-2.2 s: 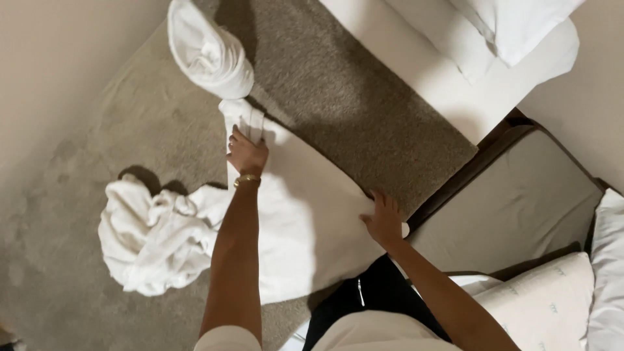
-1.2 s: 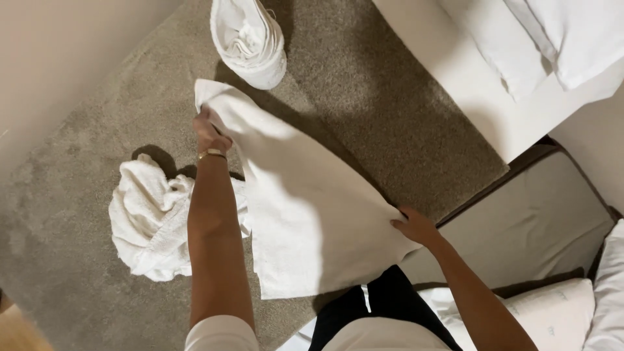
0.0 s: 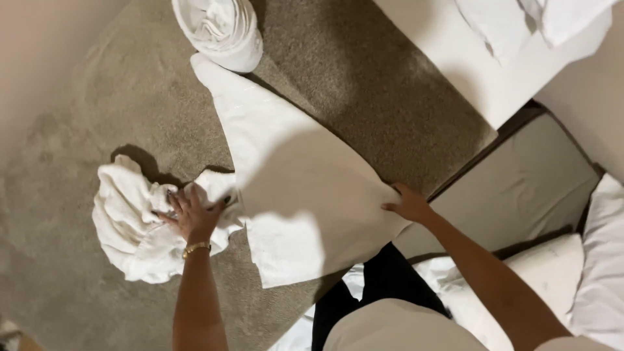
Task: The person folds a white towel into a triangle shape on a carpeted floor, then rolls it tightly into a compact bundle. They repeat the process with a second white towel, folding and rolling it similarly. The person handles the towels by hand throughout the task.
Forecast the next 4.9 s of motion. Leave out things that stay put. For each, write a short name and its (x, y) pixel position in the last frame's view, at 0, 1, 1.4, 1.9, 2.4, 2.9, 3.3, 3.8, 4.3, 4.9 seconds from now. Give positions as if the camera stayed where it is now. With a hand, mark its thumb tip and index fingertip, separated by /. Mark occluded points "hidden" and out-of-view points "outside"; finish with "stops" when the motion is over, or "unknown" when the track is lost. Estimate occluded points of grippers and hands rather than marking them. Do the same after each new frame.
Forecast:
white towel folded into a triangle: (297, 190) (333, 192) (328, 199) (320, 240) (269, 231) (297, 222) (280, 237) (278, 267) (279, 259) (285, 259)
crumpled white towel: (154, 222) (106, 250) (122, 312) stops
left hand: (226, 192)/(192, 182) (127, 228)/(132, 217) (291, 268)/(281, 261) (269, 304)/(271, 285) (201, 303)/(195, 298) (226, 281)/(226, 277) (210, 305)/(210, 304) (202, 317)/(202, 317) (204, 326)/(201, 332) (210, 318)/(207, 325)
right hand: (381, 202)/(390, 186) (297, 269)/(297, 246) (300, 270)/(296, 262) (360, 297)/(332, 304) (389, 266)/(379, 259) (287, 326)/(292, 305) (250, 310)/(246, 297) (240, 328)/(243, 325) (218, 338)/(214, 335) (232, 320)/(228, 316)

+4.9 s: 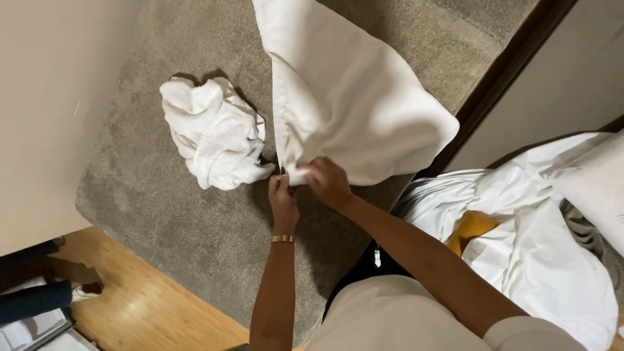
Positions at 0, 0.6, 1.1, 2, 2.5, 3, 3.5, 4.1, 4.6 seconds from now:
white towel folded into a triangle: (343, 102) (331, 86) (307, 72) outside outside outside outside (268, 66) (281, 93)
left hand: (286, 173)/(285, 180) (278, 138)/(276, 149) (201, 49)/(199, 63) outside outside outside outside (215, 129)/(211, 135) (234, 165)/(227, 170)
right hand: (305, 172)/(301, 167) (349, 143)/(345, 133) (461, 111)/(465, 109) unknown

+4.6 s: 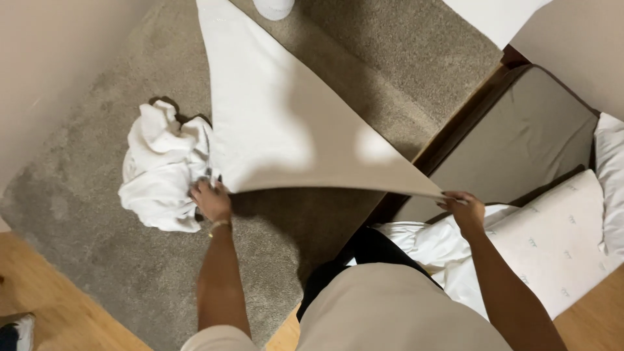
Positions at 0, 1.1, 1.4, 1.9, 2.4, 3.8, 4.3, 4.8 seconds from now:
white towel folded into a triangle: (283, 125) (283, 155) (288, 157) (293, 150) (302, 150) (302, 153) (308, 149) (294, 135)
left hand: (217, 182)/(208, 185) (249, 209)/(235, 212) (247, 212)/(223, 219) (331, 114)/(315, 112) (304, 63)/(282, 71) (265, 118)/(264, 128) (314, 105)/(302, 105) (325, 87)/(296, 83)
right hand: (446, 197)/(445, 194) (427, 224)/(430, 213) (397, 193)/(412, 179) (396, 176)/(409, 173) (410, 190)/(415, 183) (422, 205)/(430, 197) (422, 209)/(420, 195) (424, 240)/(409, 226)

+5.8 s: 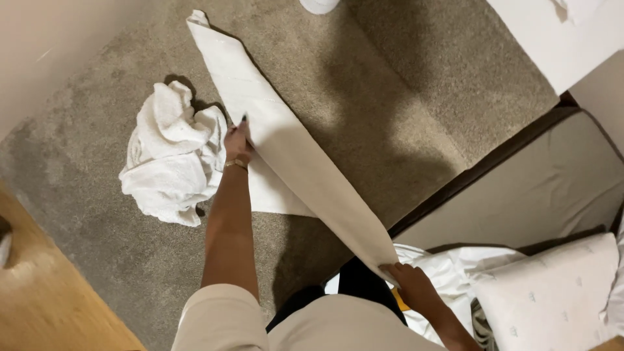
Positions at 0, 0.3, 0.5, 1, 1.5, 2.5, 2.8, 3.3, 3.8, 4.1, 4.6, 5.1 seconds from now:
white towel folded into a triangle: (288, 156) (289, 157) (290, 159) (303, 158) (320, 150) (311, 155) (313, 154) (341, 145) (351, 108) (351, 108) (350, 100) (355, 98)
left hand: (244, 118)/(244, 117) (243, 126)/(237, 127) (247, 118)/(241, 123) (274, 78)/(263, 69) (280, 97)/(265, 82) (257, 200)/(248, 203) (254, 205)/(240, 210) (334, 108)/(298, 101) (402, 55)/(386, 48) (407, 54)/(393, 49) (431, 63)/(417, 52) (361, 121)/(354, 98)
right hand: (403, 289)/(383, 268) (406, 284)/(382, 266) (405, 284)/(383, 267) (439, 253)/(442, 253) (444, 242)/(447, 245) (465, 235)/(467, 238) (456, 237)/(460, 238) (452, 232)/(456, 232) (452, 221)/(450, 223) (453, 219)/(452, 221) (449, 223)/(449, 224) (416, 116)/(424, 116)

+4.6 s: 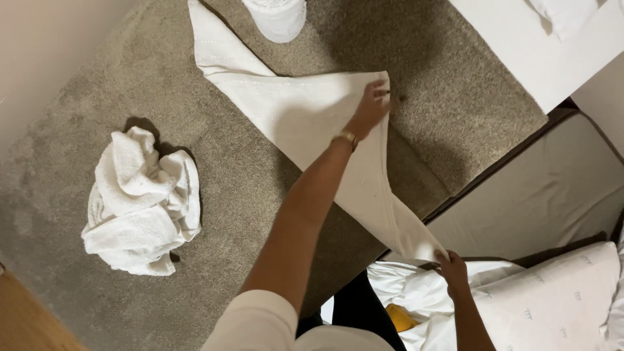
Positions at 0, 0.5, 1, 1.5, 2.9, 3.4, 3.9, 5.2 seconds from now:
white towel folded into a triangle: (322, 135) (322, 139) (316, 136) (323, 145) (337, 131) (337, 123) (328, 125) (327, 133)
left hand: (398, 98)/(384, 85) (331, 163)/(321, 140) (330, 169)/(322, 142) (315, 148)/(311, 122) (239, 70)/(220, 61) (275, 92)/(264, 74) (256, 92)/(248, 79) (264, 97)/(255, 92)
right hand: (437, 253)/(438, 251) (389, 152)/(398, 149) (355, 113)/(365, 109) (377, 114)/(391, 103) (400, 141)/(416, 132) (393, 209)/(413, 201) (399, 213)/(406, 197) (378, 202)/(377, 187)

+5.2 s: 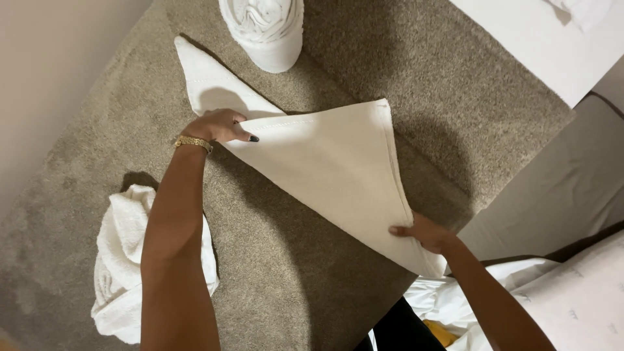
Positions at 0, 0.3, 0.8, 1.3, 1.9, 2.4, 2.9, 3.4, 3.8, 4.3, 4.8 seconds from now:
white towel folded into a triangle: (327, 164) (330, 164) (332, 159) (339, 160) (342, 156) (335, 155) (333, 149) (331, 151) (333, 152) (337, 156) (345, 175)
left hand: (255, 136)/(247, 130) (259, 142)/(252, 127) (267, 133)/(260, 127) (272, 126)/(263, 121) (212, 95)/(197, 95) (217, 100)/(217, 92) (210, 111)/(216, 93) (203, 111)/(211, 100) (219, 139)/(224, 122) (233, 137)/(221, 112) (257, 173)/(261, 153)
right hand: (390, 232)/(387, 211) (406, 194)/(404, 185) (378, 125)/(383, 118) (394, 121)/(396, 115) (295, 170)/(287, 150) (282, 172)/(276, 148) (241, 117)/(253, 103) (219, 106)/(229, 94) (228, 111)/(237, 103) (239, 119)/(250, 103) (265, 141)/(286, 132)

